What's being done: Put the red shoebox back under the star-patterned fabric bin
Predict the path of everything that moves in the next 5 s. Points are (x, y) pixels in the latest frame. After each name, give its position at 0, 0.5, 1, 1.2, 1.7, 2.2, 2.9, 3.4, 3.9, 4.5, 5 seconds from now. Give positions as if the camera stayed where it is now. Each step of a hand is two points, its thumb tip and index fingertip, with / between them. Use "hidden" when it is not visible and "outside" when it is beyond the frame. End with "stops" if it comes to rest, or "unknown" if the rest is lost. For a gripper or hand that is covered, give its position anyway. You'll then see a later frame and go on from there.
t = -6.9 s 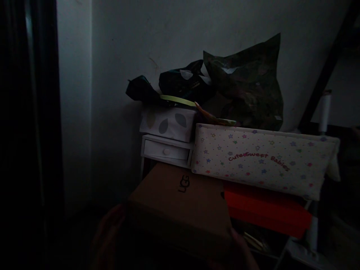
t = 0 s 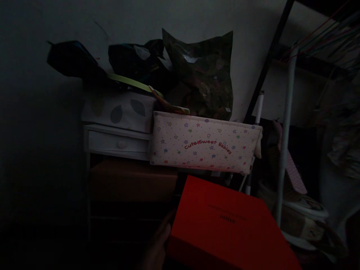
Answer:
red shoebox: (228, 227) (219, 209) (213, 196) (211, 192) (209, 189) (207, 186) stops
left hand: (167, 222)/(176, 211) (174, 245)/(170, 212) (183, 246)/(177, 211) (188, 240)/(178, 207) (185, 239)/(178, 209) (171, 250)/(171, 226) (154, 220)/(157, 204) (157, 222)/(160, 204) (162, 226)/(163, 207) (163, 227)/(164, 207) (157, 224)/(160, 211)

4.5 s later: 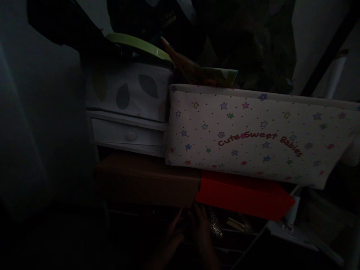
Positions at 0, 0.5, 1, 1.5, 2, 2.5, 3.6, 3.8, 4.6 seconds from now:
glittery pointed shoe: (215, 225) (215, 225) (215, 225) (215, 225) (215, 225) (215, 225) (215, 225) (212, 221) (213, 214)
left hand: (181, 236)/(182, 210) (175, 233)/(178, 216) (139, 218)/(138, 215) (155, 218)/(150, 206) (171, 224)/(170, 206) (175, 227)/(177, 211) (191, 242)/(196, 226) (200, 254)/(206, 225) (206, 255)/(203, 219)
right hand: (192, 212)/(189, 201) (193, 211)/(191, 202) (169, 228)/(163, 217) (163, 225)/(161, 206) (179, 210)/(172, 202) (180, 214)/(176, 206) unknown

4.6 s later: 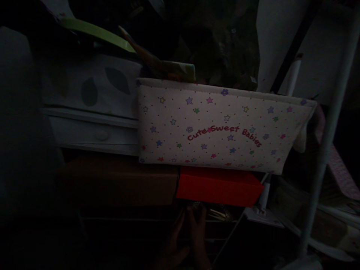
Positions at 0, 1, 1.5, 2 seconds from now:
glittery pointed shoe: (195, 208) (188, 207) stops
left hand: (186, 248)/(185, 214) (186, 244)/(182, 215) (181, 239)/(182, 213) (184, 248)/(188, 224)
right hand: (191, 208)/(197, 202) (188, 210)/(193, 199) (222, 219)/(213, 215) (213, 212)/(209, 213)

